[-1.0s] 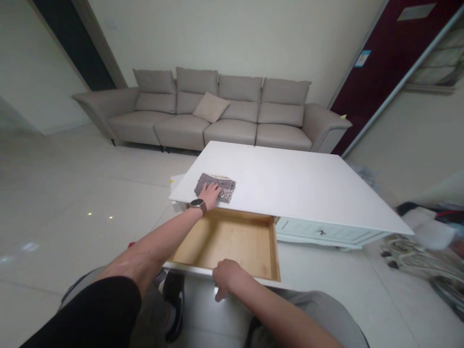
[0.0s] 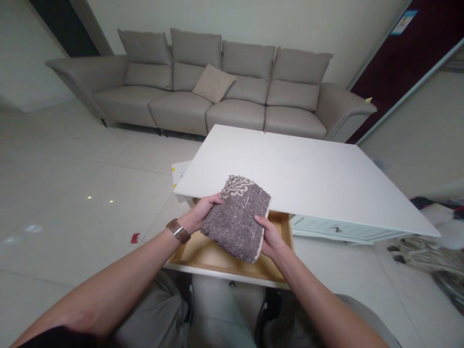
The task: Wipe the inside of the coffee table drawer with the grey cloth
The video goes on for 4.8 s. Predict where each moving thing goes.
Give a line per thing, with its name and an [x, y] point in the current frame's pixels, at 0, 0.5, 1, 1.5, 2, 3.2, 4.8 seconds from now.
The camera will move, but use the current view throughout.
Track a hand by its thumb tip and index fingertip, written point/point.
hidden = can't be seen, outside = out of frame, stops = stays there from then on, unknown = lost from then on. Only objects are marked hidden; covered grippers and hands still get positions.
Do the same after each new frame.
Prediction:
left hand: [223, 204]/[232, 193] [245, 211]/[247, 204] [241, 204]/[245, 201] [246, 208]/[249, 204] [247, 218]/[247, 203] [248, 208]/[251, 208] [237, 205]/[240, 206]
right hand: [254, 216]/[248, 213] [240, 216]/[253, 199] [248, 211]/[248, 205] [251, 209]/[243, 208] [240, 220]/[242, 204] [247, 213]/[245, 203] [249, 221]/[243, 213]

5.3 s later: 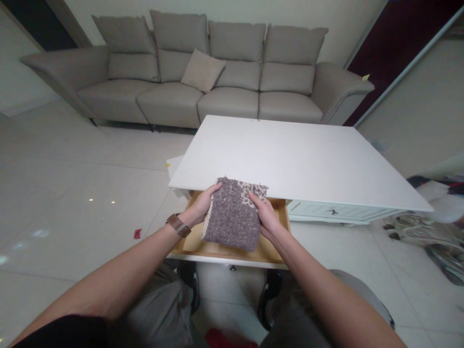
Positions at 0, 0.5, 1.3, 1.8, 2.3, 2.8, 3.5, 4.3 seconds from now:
left hand: [223, 184]/[230, 190] [229, 188]/[233, 190] [227, 185]/[232, 189] [227, 191]/[226, 196] [238, 200]/[239, 208] [241, 202]/[240, 204] [235, 198]/[238, 206] [233, 190]/[235, 196]
right hand: [248, 193]/[244, 195] [253, 191]/[248, 193] [241, 204]/[242, 200] [239, 203]/[242, 199] [239, 202]/[238, 201] [239, 204]/[240, 203] [244, 200]/[243, 199] [242, 204]/[242, 201]

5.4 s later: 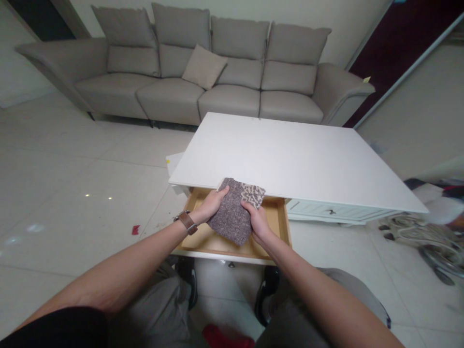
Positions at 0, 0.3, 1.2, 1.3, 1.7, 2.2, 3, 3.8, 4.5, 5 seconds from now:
left hand: [232, 186]/[235, 194] [232, 186]/[235, 192] [236, 200]/[239, 190] [239, 203]/[242, 192] [235, 199]/[236, 201] [239, 201]/[239, 204] [234, 195]/[237, 198] [242, 203]/[241, 205] [233, 193]/[233, 196] [227, 191]/[229, 194]

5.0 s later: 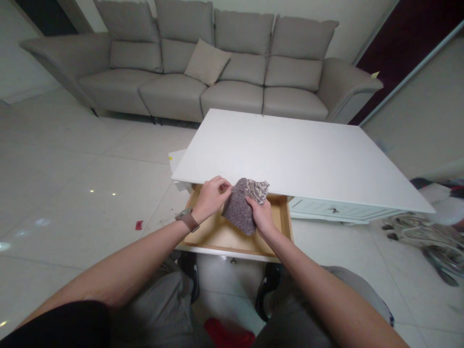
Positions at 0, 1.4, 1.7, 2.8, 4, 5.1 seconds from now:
left hand: [230, 188]/[232, 190] [232, 199]/[235, 197] [235, 198]/[237, 199] [242, 208]/[250, 193] [237, 199]/[242, 185] [237, 198]/[244, 185]

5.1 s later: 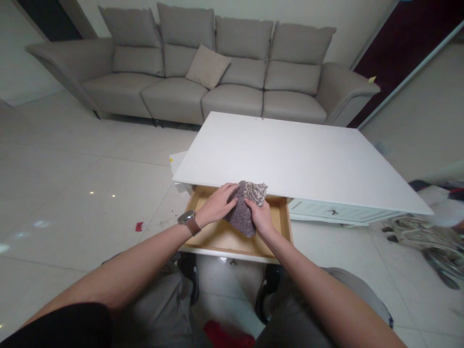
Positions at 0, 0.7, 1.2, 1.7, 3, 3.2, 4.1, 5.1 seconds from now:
left hand: [237, 199]/[244, 186] [237, 198]/[245, 188] [238, 202]/[244, 192] [238, 199]/[244, 192] [236, 200]/[244, 195] [235, 201]/[243, 198] [231, 192]/[234, 188] [237, 196]/[235, 185]

